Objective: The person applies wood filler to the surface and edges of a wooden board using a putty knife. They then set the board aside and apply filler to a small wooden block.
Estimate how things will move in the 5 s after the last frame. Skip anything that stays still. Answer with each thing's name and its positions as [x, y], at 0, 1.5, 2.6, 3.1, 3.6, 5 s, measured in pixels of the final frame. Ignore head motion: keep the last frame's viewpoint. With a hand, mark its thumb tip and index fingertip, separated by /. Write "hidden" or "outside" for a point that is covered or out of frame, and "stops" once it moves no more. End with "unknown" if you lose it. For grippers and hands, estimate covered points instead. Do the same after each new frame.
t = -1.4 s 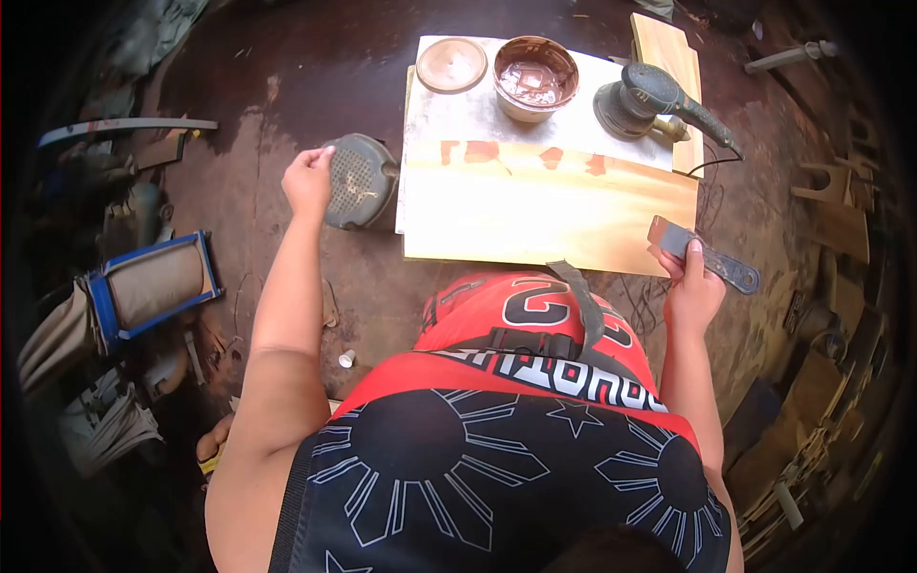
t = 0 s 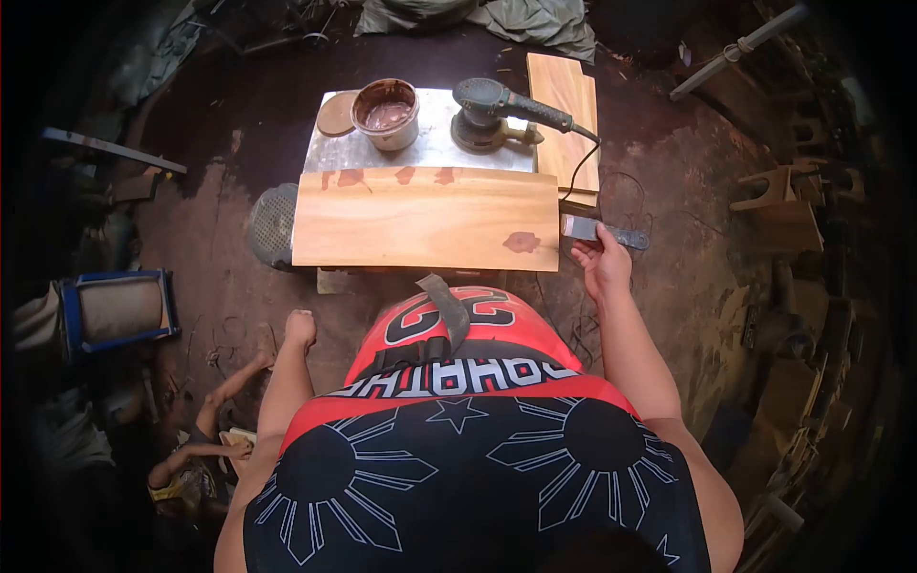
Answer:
putty knife with dark handle: [603, 232] [651, 289] [636, 255] [633, 259] [606, 244] [552, 265]
left hand: [313, 319]/[314, 321] [598, 233]/[598, 195] [399, 261]/[365, 237] [457, 304]/[450, 306] [407, 256]/[402, 236] [392, 211]/[376, 195]
right hand: [599, 227]/[587, 230] [650, 283]/[641, 282] [635, 250]/[624, 249] [633, 253]/[622, 253] [594, 241]/[583, 237] [553, 264]/[538, 242]

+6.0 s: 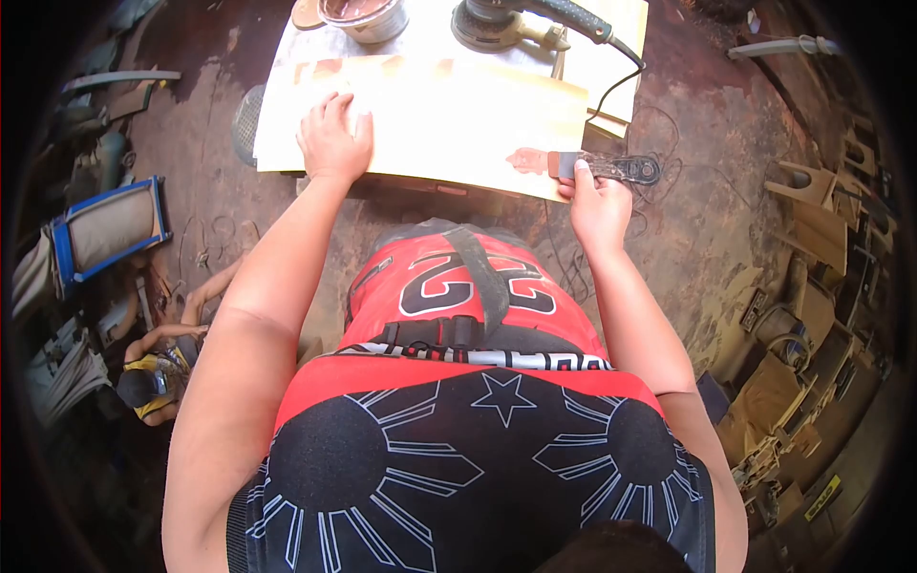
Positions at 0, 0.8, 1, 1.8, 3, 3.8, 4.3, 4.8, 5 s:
putty knife with dark handle: [602, 168] [552, 162] [528, 176] [562, 174] [547, 177] [558, 197] [521, 173] [570, 168] [537, 192]
right hand: [578, 163]/[568, 177] [536, 165]/[535, 163] [529, 181]/[516, 163] [557, 177]/[542, 159] [547, 182]/[531, 161] [552, 196]/[540, 174] [528, 179]/[519, 154] [565, 172]/[555, 152] [533, 198]/[527, 172]

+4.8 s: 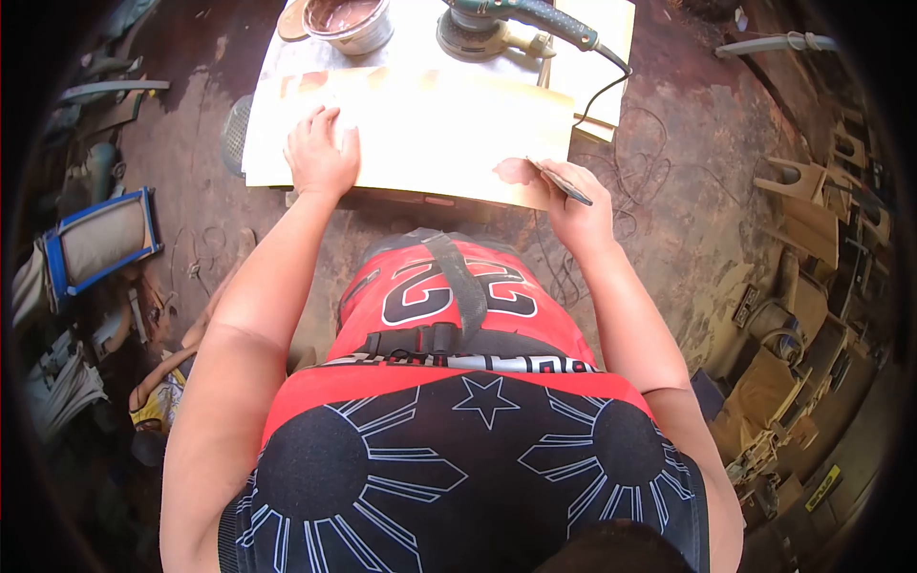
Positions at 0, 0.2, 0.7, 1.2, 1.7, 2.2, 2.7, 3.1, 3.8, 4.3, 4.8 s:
putty knife with dark handle: [559, 180] [526, 204] [582, 218] [599, 150] [614, 165] [595, 187] [586, 207] [587, 211] [639, 125] [618, 123] [564, 205]
long light wooden board: [412, 135] [412, 135] [411, 134] [413, 130] [409, 128] [408, 131] [396, 126] [398, 136] [404, 100] [394, 121] [394, 114]
right hand: [554, 184]/[543, 165] [523, 211]/[515, 185] [557, 219]/[554, 213] [576, 150]/[575, 164] [593, 165]/[585, 169] [576, 186]/[576, 201] [574, 207]/[565, 198] [573, 205]/[568, 201] [614, 109]/[606, 120] [605, 111]/[591, 113] [540, 196]/[536, 194]

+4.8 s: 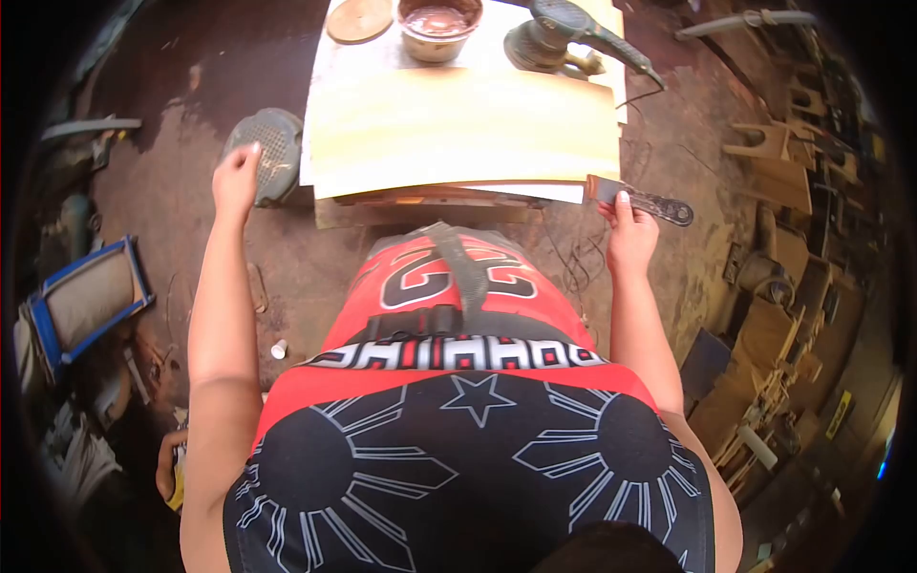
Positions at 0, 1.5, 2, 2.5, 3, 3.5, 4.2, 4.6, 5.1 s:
putty knife with dark handle: [639, 199] [707, 365] [690, 318] [488, 208] [357, 232] [361, 248] [393, 233] [416, 225] [448, 228]
left hand: [257, 145]/[256, 153] [656, 237]/[664, 189] [273, 241]/[261, 259] [333, 319]/[328, 312] [276, 312]/[276, 315] [269, 277]/[270, 277] [272, 283]/[273, 285] [271, 281]/[272, 282] [270, 274]/[270, 276]
right hand: [620, 193]/[612, 191] [702, 359]/[692, 355] [681, 311]/[671, 309] [452, 217]/[458, 202] [361, 230]/[334, 213] [359, 246]/[331, 226] [398, 232]/[373, 211] [416, 225]/[393, 199] [442, 217]/[417, 192]

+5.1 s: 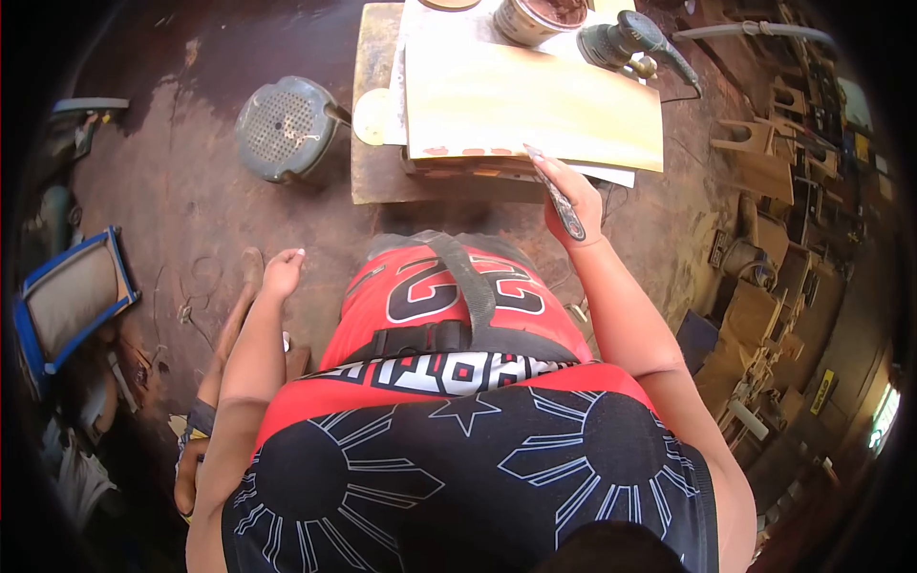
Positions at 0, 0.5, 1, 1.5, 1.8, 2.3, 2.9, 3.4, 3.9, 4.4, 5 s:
putty knife with dark handle: [556, 196] [566, 210] [585, 221] [591, 195] [602, 192] [627, 162] [533, 151] [447, 168] [617, 236] [664, 250] [680, 224]
long light wooden board: [537, 103] [537, 103] [537, 103] [537, 103] [537, 103] [537, 103] [537, 103] [537, 103] [537, 103] [544, 106] [585, 104]
left hand: [303, 251]/[300, 254] [307, 255]/[302, 259] [377, 271]/[368, 273] [404, 321]/[394, 325] [414, 297]/[400, 297] [366, 270]/[355, 270] [280, 272]/[278, 275] [277, 285]/[276, 289] [393, 188]/[389, 141] [406, 159]/[421, 120] [447, 149]/[441, 116]
right hand: [545, 186]/[531, 160] [558, 207]/[544, 185] [579, 221]/[568, 202] [591, 195]/[580, 177] [600, 188]/[593, 166] [612, 156]/[599, 171] [506, 148]/[500, 175] [422, 179]/[422, 198] [610, 231]/[600, 231] [660, 245]/[651, 243] [677, 220]/[668, 216]

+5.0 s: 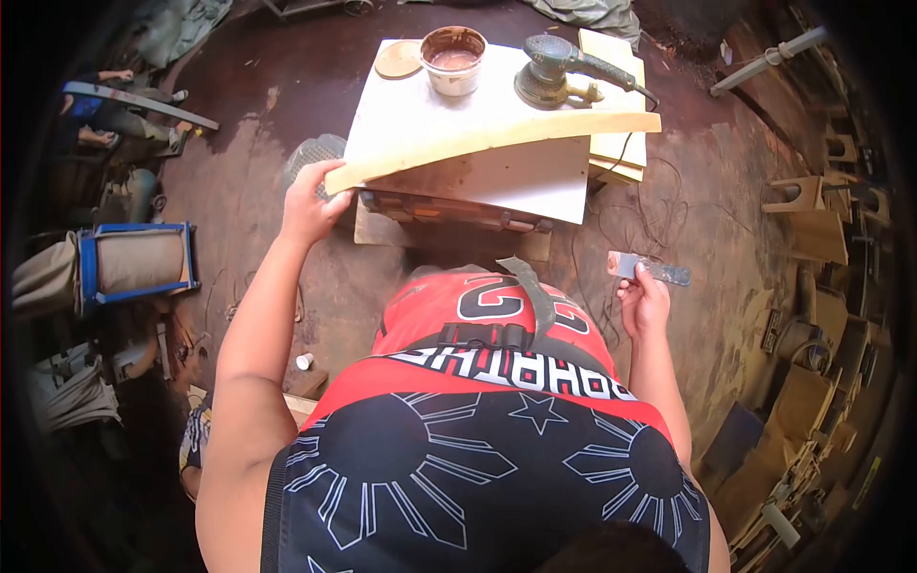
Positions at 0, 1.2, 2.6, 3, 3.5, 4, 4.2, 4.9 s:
putty knife with dark handle: [648, 269] [577, 40] [605, 66] [526, 54] [549, 44] [529, 52] [486, 74] [524, 47]
long light wooden board: [494, 140] [471, 110] stops
left hand: [348, 190]/[339, 165] [369, 137]/[360, 122] stops
right hand: [641, 264]/[632, 261] [548, 48]/[565, 68] [573, 65]/[583, 73] [498, 61]/[507, 61] [514, 53]/[523, 55] [501, 61]/[504, 55] [465, 81]/[468, 79] [490, 59]/[506, 69]

